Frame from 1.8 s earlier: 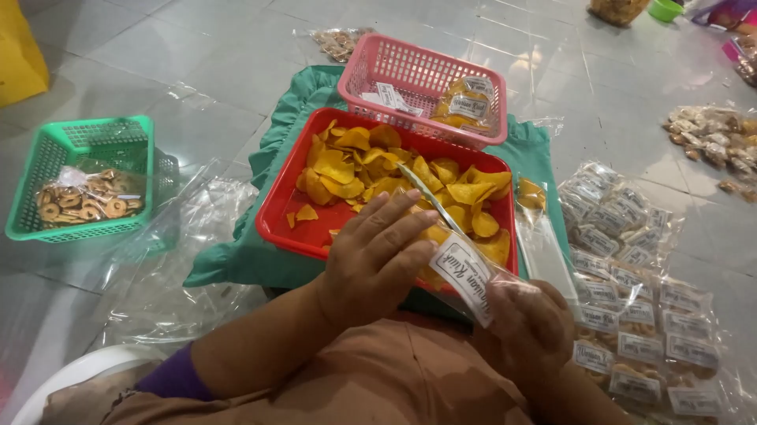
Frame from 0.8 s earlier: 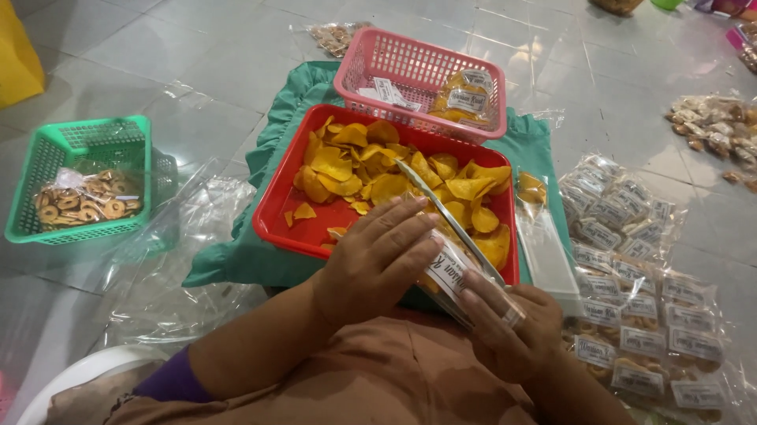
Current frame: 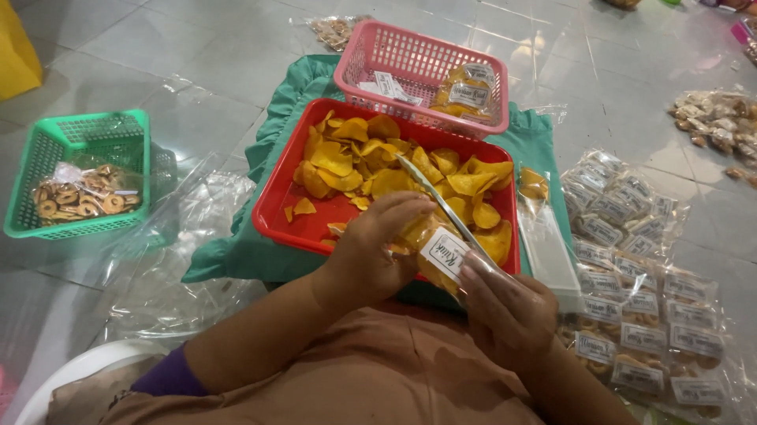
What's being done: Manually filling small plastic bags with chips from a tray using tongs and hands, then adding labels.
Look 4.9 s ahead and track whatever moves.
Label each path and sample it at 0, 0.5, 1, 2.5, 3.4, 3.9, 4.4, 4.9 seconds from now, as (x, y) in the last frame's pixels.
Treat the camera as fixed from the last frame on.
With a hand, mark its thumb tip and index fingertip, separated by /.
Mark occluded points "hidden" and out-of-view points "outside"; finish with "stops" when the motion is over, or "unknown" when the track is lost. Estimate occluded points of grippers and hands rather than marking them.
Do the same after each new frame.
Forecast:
labeled clear bag of chips: (442, 253) (447, 255) (447, 256) (455, 283) (451, 293) (453, 309) (453, 317) (461, 293)
left hand: (422, 256)/(430, 206) (426, 265)/(445, 227) (427, 255)/(442, 223) (459, 276)/(469, 253) (454, 253)/(464, 248) (461, 272)/(468, 258) (445, 274)/(460, 280) (427, 278)/(431, 267)
right hand: (466, 293)/(462, 274) (465, 293)/(464, 276) (474, 305)/(463, 285) (483, 286)/(483, 255) (484, 278)/(492, 260) (494, 286)/(493, 282) (487, 299)/(483, 306) (477, 295)/(472, 271)

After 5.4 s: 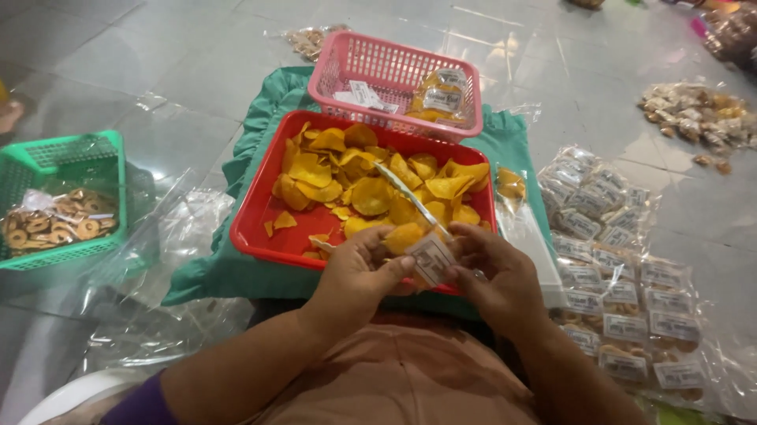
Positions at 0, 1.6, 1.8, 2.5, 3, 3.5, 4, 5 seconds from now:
labeled clear bag of chips: (422, 253) (454, 96) stops
small clear bag of chips: (511, 188) (508, 175) (539, 181) (521, 246) (491, 277) (350, 171) (311, 173) (313, 159)
metal tongs: (420, 208) (420, 208) (420, 208) (420, 208) (420, 208) (424, 219) (406, 214) (418, 221)
right hand: (448, 277)/(451, 230) (514, 203)/(512, 184) (557, 184)/(557, 174) (531, 252)/(543, 204) (504, 259)/(516, 219) (433, 254)/(446, 214) (416, 262)/(422, 209) (387, 97)/(391, 97)

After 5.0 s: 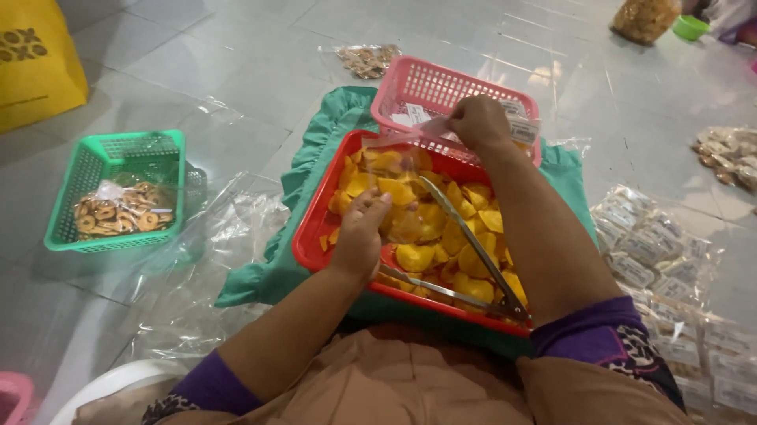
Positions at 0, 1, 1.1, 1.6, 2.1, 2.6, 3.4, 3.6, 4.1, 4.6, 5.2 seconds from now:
small clear bag of chips: (393, 189) (395, 187) (395, 187) (431, 214) (468, 253) (475, 253) (467, 253) (466, 252) (464, 258) stops
white printed paper label: (435, 125) (428, 122) (431, 123) (531, 180) (571, 233) (513, 261) (488, 252) (489, 253) (493, 256) (477, 260) (472, 260)
left hand: (382, 195)/(388, 188) (384, 195)/(392, 186) (385, 196)/(392, 186) (426, 231)/(428, 204) (460, 272)/(464, 246) (461, 274)/(463, 248) (463, 286)/(473, 240) (454, 286)/(472, 234) (442, 261)/(461, 239) (438, 256)/(459, 240) (437, 255)/(459, 237)
right hand: (449, 125)/(452, 125) (446, 122)/(452, 124) (449, 121)/(451, 122) (574, 181)/(577, 168) (600, 248)/(613, 231) (552, 250)/(536, 243) (528, 250)/(510, 236) (528, 248)/(514, 238) (531, 245)/(518, 239) (520, 248)/(506, 247) (510, 253)/(498, 244)

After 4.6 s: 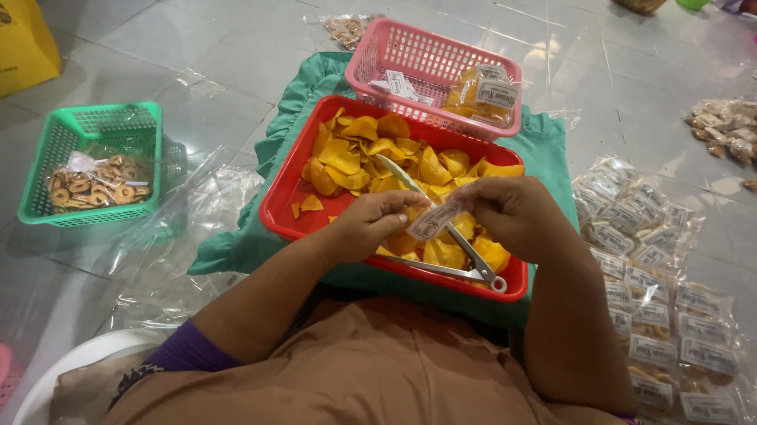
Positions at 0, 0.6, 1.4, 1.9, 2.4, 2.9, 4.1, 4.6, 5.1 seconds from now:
small clear bag of chips: (420, 224) (421, 224) (472, 186) (484, 198) (477, 181) (435, 200) (419, 210) stops
white printed paper label: (434, 220) (428, 219) (494, 185) (510, 197) (504, 186) (451, 205) (425, 211) (428, 211) (437, 224)
right hand: (476, 207)/(463, 207) (465, 211)/(454, 202) (527, 194)/(538, 175) (545, 206)/(558, 184) (539, 202)/(553, 188) (524, 240)/(511, 228) (444, 257)/(420, 221) (451, 257)/(424, 227) (449, 261)/(422, 230)

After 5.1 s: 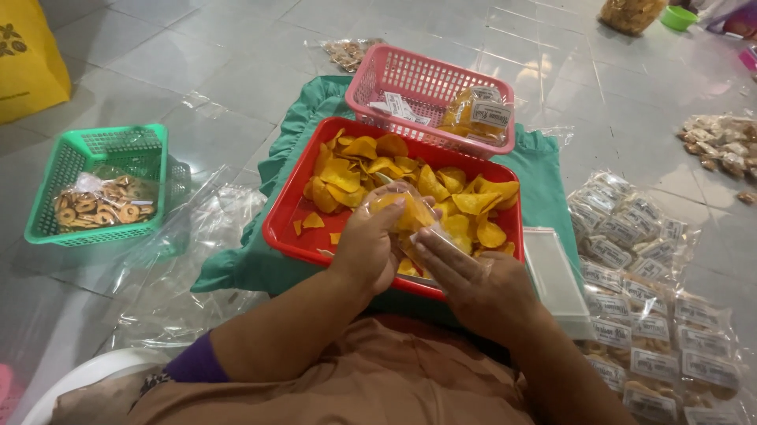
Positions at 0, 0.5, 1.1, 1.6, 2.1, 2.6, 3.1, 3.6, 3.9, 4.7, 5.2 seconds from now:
white printed paper label: (432, 240) (435, 244) (422, 246) (413, 243) (415, 238) (418, 235) (417, 239) (425, 230) (422, 236) (430, 230) (436, 227)
left hand: (402, 198)/(398, 183) (419, 202)/(402, 186) (408, 199)/(389, 184) (407, 198)/(388, 185) (403, 192)/(397, 182) (398, 199)/(397, 182) (396, 193)/(397, 176) (397, 193)/(399, 173) (402, 198)/(404, 179) (411, 201)/(414, 182) (414, 201)/(418, 183)

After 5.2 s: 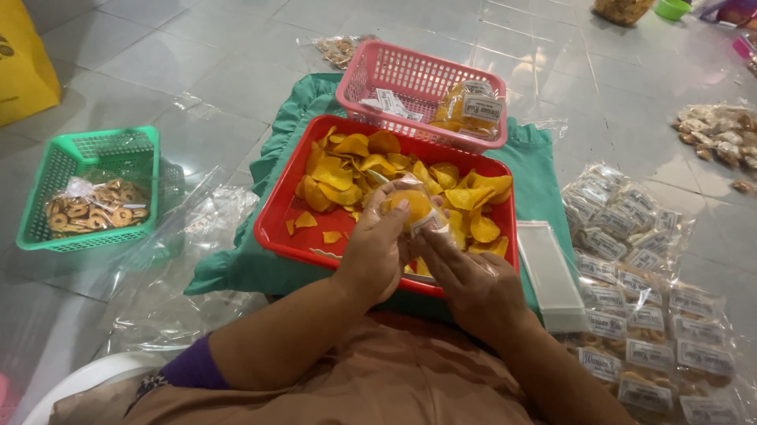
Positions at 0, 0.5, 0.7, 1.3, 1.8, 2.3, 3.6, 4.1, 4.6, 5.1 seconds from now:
small clear bag of chips: (418, 216) (422, 215) (423, 213) (425, 219) (414, 220) (413, 217) (431, 230) (429, 242) (438, 254) (437, 257)
white printed paper label: (428, 224) (434, 223) (435, 220) (435, 229) (423, 231) (420, 232) (444, 236) (434, 249) (438, 257) (436, 257)
left hand: (405, 199)/(410, 180) (408, 203)/(409, 180) (410, 207)/(410, 186) (412, 208)/(409, 190) (411, 202)/(397, 180) (410, 201)/(401, 184) (418, 203)/(428, 206) (430, 216)/(426, 211) (434, 228)/(433, 222) (432, 222)/(432, 219)
right hand: (440, 275)/(419, 242) (443, 265)/(421, 228) (441, 265)/(421, 223) (441, 266)/(425, 227) (453, 281)/(436, 246) (442, 282)/(426, 243) (457, 271)/(438, 236) (462, 291)/(434, 264) (462, 299)/(435, 274) (477, 297)/(454, 273)

